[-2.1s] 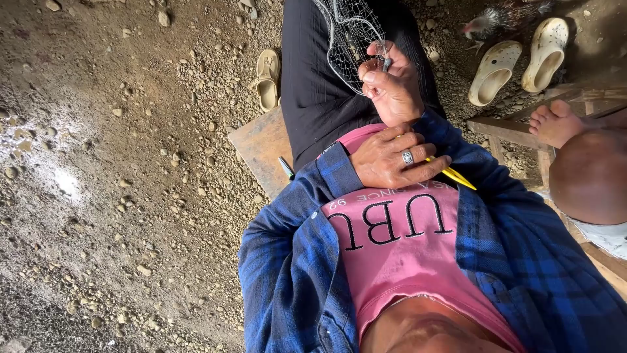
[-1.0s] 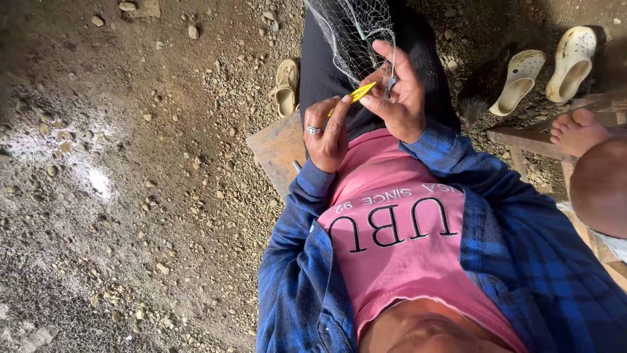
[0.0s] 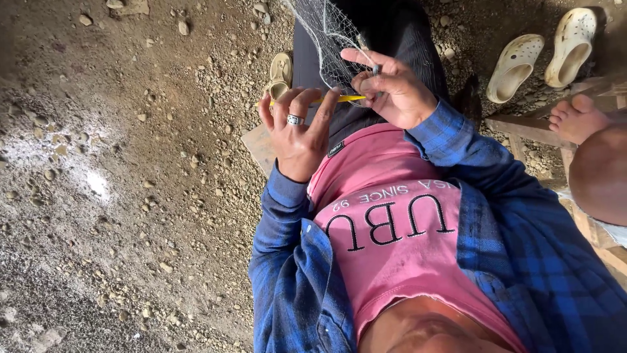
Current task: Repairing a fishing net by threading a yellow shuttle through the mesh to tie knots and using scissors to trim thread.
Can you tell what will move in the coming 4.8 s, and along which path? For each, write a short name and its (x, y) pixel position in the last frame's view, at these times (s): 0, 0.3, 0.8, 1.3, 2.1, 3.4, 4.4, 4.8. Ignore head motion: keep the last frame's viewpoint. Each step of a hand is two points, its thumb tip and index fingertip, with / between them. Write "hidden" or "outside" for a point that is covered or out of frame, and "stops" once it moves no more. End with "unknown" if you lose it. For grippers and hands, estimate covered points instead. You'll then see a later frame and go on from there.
yellow netting shuttle: (323, 99) (307, 103) (334, 110) (299, 185) (343, 152) (358, 86) (330, 123) (310, 115)
white mesh fishing net: (333, 41) (333, 43) (333, 43) (327, 39) (328, 48) (349, 34) (341, 40) (341, 41)
left hand: (315, 102)/(333, 87) (314, 100)/(322, 89) (331, 109)/(345, 95) (297, 179)/(307, 178) (357, 152)/(361, 127) (354, 94)/(352, 80) (349, 117)/(352, 126) (314, 114)/(324, 95)
right hand: (366, 83)/(346, 54) (361, 85)/(348, 48) (355, 88)/(341, 53) (344, 95)/(339, 47) (346, 107)/(337, 64) (359, 95)/(383, 43) (356, 86)/(358, 34) (359, 87)/(353, 40)

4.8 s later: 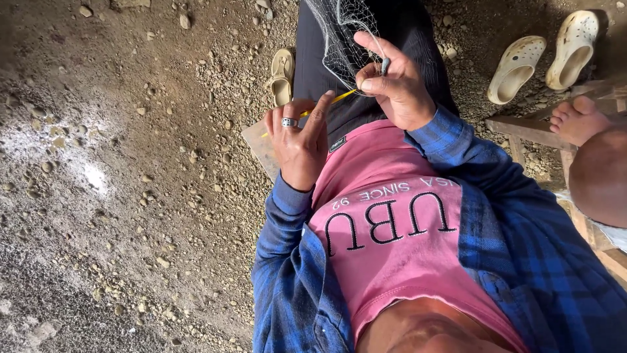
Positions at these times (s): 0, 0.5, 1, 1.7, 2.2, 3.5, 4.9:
yellow netting shuttle: (313, 111) (312, 111) (327, 102) (336, 100) (370, 144) (312, 139) (391, 105)
left hand: (317, 110)/(328, 91) (322, 108)/(328, 90) (322, 105)/(328, 93) (326, 104)/(333, 92) (398, 160)/(401, 155) (314, 144)/(328, 127) (363, 116)/(364, 99)
right hand: (364, 84)/(358, 36) (359, 86)/(359, 36) (363, 86)/(358, 34) (365, 89)/(364, 36) (353, 106)/(351, 52) (360, 90)/(370, 49) (373, 78)/(380, 37)

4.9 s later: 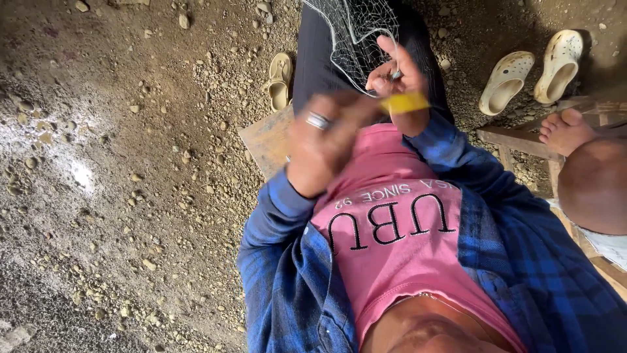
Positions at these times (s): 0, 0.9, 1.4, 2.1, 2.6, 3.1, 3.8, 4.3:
yellow netting shuttle: (397, 103) (353, 95) (363, 121) (350, 138) (367, 142) (301, 127) (306, 145) (314, 130)
white mesh fishing net: (359, 39) (352, 36) (342, 38) (340, 49) (344, 52) (362, 38) (359, 29) (362, 29)
left hand: (368, 114)/(370, 96) (333, 113)/(345, 97) (361, 125)/(366, 118) (350, 146)/(356, 130) (365, 151)/(370, 136) (300, 133)/(308, 124) (303, 143)/(309, 140) (308, 137)/(315, 120)
right hand: (376, 80)/(384, 40) (375, 87)/(378, 43) (360, 104)/(356, 62) (353, 103)/(354, 60) (356, 104)/(358, 57) (380, 68)/(384, 66) (385, 53)/(377, 21) (390, 47)/(389, 17)

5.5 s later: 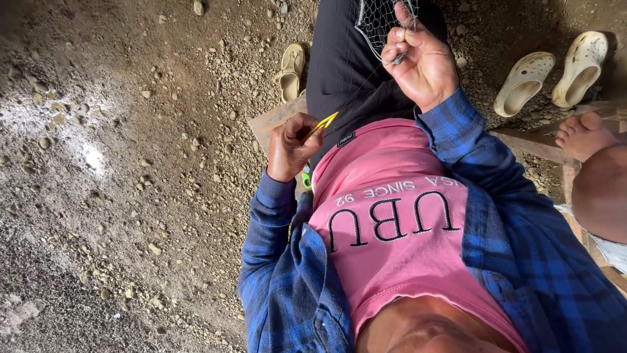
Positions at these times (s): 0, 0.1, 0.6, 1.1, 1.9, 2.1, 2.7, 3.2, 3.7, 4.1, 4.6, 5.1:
yellow netting shuttle: (319, 126) (324, 127) (333, 116) (326, 108) (350, 155) (390, 162) (463, 167) (392, 67) (390, 69) (385, 76) (403, 69) (379, 81)
white mesh fishing net: (379, 22) (379, 21) (385, 16) (389, 13) (400, 16) (415, 15) (416, 12) (411, 18) (407, 16) (395, 15) (381, 11) (394, 13)
left hand: (320, 133)/(317, 134) (325, 132)/(325, 134) (333, 124)/(334, 106) (331, 125)/(324, 97) (354, 152)/(368, 141) (393, 160)/(418, 144) (457, 161)/(486, 131) (380, 77)/(387, 57) (377, 78)/(384, 61) (374, 82)/(379, 67) (394, 82)/(394, 57) (367, 92)/(373, 74)
right hand: (403, 36)/(399, 8) (403, 34)/(398, 7) (419, 27)/(419, 4) (423, 21)/(431, 9) (432, 32)/(437, 26) (443, 39)/(448, 35) (419, 67)/(440, 48) (440, 42)/(442, 44) (431, 48)/(436, 49) (425, 49)/(432, 51) (406, 68)/(410, 65) (416, 51)/(419, 53)

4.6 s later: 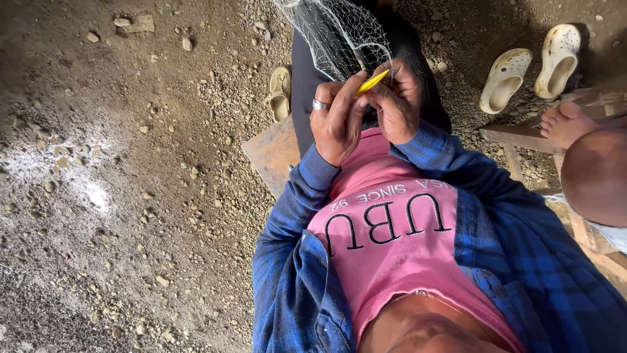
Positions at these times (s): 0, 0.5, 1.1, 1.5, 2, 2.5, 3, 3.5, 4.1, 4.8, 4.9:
yellow netting shuttle: (367, 85) (346, 98) (338, 100) (366, 137) (315, 145) (362, 158) (355, 153) (361, 156) (356, 78) (375, 48) (393, 38)
white mesh fishing net: (343, 35) (355, 36) (355, 41) (350, 42) (356, 37) (354, 34) (351, 36) (366, 20) (365, 24) (359, 17) (360, 11)
left hand: (362, 98)/(358, 75) (337, 109)/(340, 93) (333, 100)/(344, 89) (375, 140)/(394, 133) (314, 156)/(312, 132) (349, 162)/(366, 145) (349, 159)/(362, 139) (351, 163)/(365, 142) (349, 94)/(351, 77) (366, 69)/(360, 41) (374, 55)/(379, 36)
right hand: (373, 83)/(378, 80) (379, 67)/(384, 68) (377, 69)/(383, 69) (372, 82)/(377, 81) (376, 83)/(380, 72) (360, 80)/(371, 71) (376, 59)/(366, 37) (408, 29)/(408, 27) (400, 50)/(396, 48) (395, 54)/(396, 55) (399, 45)/(386, 39)

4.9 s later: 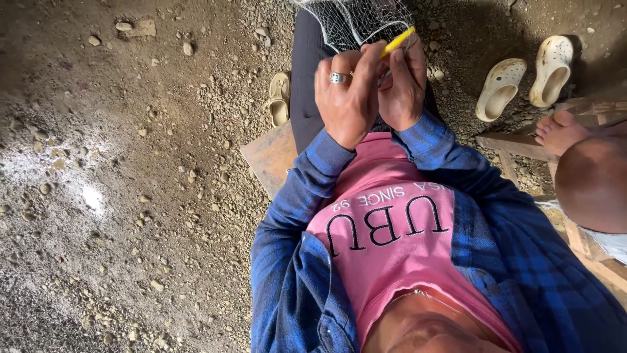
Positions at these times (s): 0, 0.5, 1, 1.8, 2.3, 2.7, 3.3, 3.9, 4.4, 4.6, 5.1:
yellow netting shuttle: (392, 45) (348, 134) (382, 155) (390, 164) (394, 161) (384, 130) (357, 89) (374, 65) (387, 54) (425, 52) (329, 84)
white mesh fishing net: (361, 20) (377, 23) (372, 28) (375, 37) (366, 38) (364, 39) (358, 32) (359, 21) (352, 11) (345, 8) (351, 29)
left hand: (374, 62)/(378, 43) (360, 142)/(356, 117) (376, 162)/(387, 136) (370, 161)/(387, 142) (373, 158)/(391, 139) (380, 147)/(375, 111) (336, 100)/(348, 80) (348, 81)/(365, 67) (378, 64)/(376, 51) (419, 60)/(416, 43) (328, 80)/(345, 72)
right hand: (398, 53)/(385, 46) (416, 31)/(410, 34) (409, 38)/(406, 42) (405, 53)/(402, 52) (385, 80)/(389, 54) (386, 77)/(383, 42) (383, 77)/(383, 27) (385, 66)/(401, 13) (374, 73)/(386, 20) (399, 48)/(372, 25) (375, 69)/(366, 32)

